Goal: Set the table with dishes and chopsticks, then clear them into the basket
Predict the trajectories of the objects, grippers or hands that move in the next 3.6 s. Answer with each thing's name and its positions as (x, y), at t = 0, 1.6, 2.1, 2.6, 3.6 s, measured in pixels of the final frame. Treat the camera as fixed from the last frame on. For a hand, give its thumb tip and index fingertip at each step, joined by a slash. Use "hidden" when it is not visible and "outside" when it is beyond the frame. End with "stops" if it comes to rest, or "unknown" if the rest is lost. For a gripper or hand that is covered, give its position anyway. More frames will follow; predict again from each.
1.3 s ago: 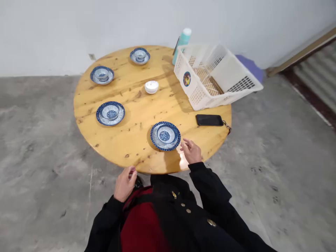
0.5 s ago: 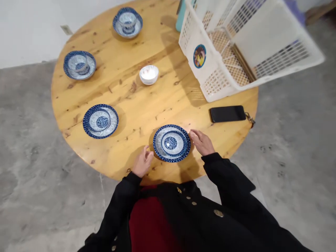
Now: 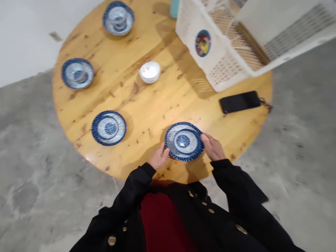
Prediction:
small white dish: (150, 71) (216, 115) (212, 122) stops
left hand: (169, 149)/(169, 145) (156, 146)/(155, 143) (164, 149)/(162, 146) stops
right hand: (200, 134)/(196, 133) (224, 115)/(223, 125) (219, 124)/(217, 129) (219, 124)/(216, 129) (221, 126)/(216, 123)

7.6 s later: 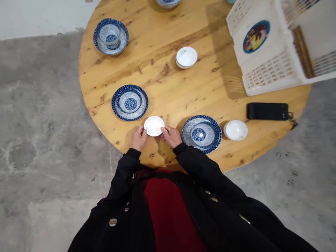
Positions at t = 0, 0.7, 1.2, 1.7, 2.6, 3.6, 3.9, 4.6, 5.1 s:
small white dish: (186, 57) (186, 57) (186, 57) (186, 57) (186, 57) (183, 62) (175, 77) (125, 156) (76, 118)
left hand: (147, 130)/(147, 129) (132, 120)/(136, 125) (146, 129)/(146, 133) (145, 128)/(145, 129) (135, 126)/(137, 131) (132, 133)/(135, 137) (125, 143)/(128, 144) (88, 160)/(95, 157) (51, 136)/(61, 135)
right hand: (161, 128)/(160, 134) (160, 129)/(161, 135) (163, 131)/(162, 136) (161, 130)/(159, 136) (186, 73)/(185, 81) (184, 70)/(182, 71) (180, 84)/(178, 87) (129, 158)/(134, 163) (83, 121)/(89, 129)

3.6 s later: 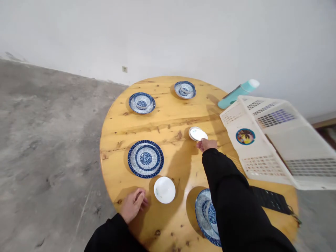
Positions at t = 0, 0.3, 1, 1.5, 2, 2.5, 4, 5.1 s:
small white dish: (199, 134) (197, 147) (141, 227) (105, 163) (118, 134) (137, 124) (140, 120) (140, 122)
left hand: (147, 193)/(146, 197) (138, 207)/(138, 206) (86, 226)/(93, 218) (56, 174)/(65, 172) (84, 131)/(87, 133) (110, 120)/(112, 123) (138, 96)/(138, 98) (132, 100)/(131, 103)
right hand: (199, 141)/(198, 141) (200, 155)/(200, 157) (143, 237)/(144, 245) (104, 167)/(104, 177) (120, 136)/(116, 142) (136, 125)/(131, 129) (137, 119)/(133, 122) (137, 124)/(134, 123)

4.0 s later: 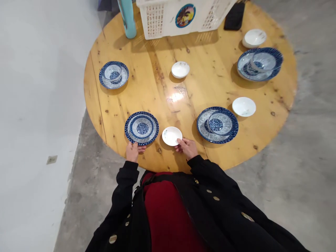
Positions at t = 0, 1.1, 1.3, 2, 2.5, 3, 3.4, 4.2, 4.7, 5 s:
small white dish: (181, 69) (181, 69) (181, 69) (181, 69) (181, 69) (156, 85) (135, 97) (123, 102) stops
left hand: (139, 140)/(137, 141) (147, 148)/(147, 149) (147, 148)/(147, 150) (146, 149)/(146, 150) (144, 153)/(144, 156) (132, 146)/(133, 150) (113, 135)/(116, 138) (108, 136)/(112, 139) stops
right hand: (175, 139)/(177, 144) (178, 139)/(179, 142) (178, 140)/(179, 143) (178, 135)/(181, 143) (187, 76)/(188, 79) unknown

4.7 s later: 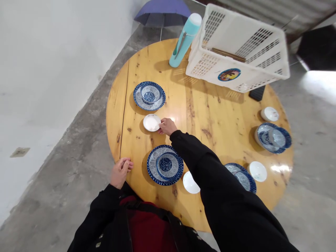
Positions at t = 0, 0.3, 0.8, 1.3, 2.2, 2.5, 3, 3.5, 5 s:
small white dish: (152, 122) (152, 123) (153, 114) stops
left hand: (131, 160)/(130, 161) (131, 159)/(130, 161) (134, 153)/(133, 153) (170, 179)/(165, 172) outside outside outside/(330, 243) outside (298, 111)/(297, 116)
right hand: (160, 126)/(157, 124) (160, 125)/(158, 124) (198, 149)/(194, 145) (212, 213)/(204, 204) outside outside outside outside outside/(333, 130)

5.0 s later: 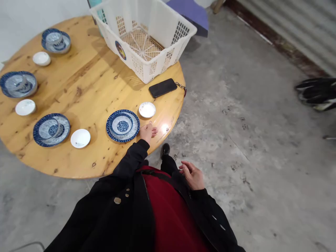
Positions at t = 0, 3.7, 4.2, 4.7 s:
bundle of brown chopsticks: (156, 43) (166, 94) (146, 139) (136, 138)
left hand: (152, 120)/(154, 127) (153, 129)/(147, 127) (159, 124)/(158, 123) (148, 121)/(148, 126)
right hand: (183, 164)/(180, 163) (162, 102)/(166, 105) unknown

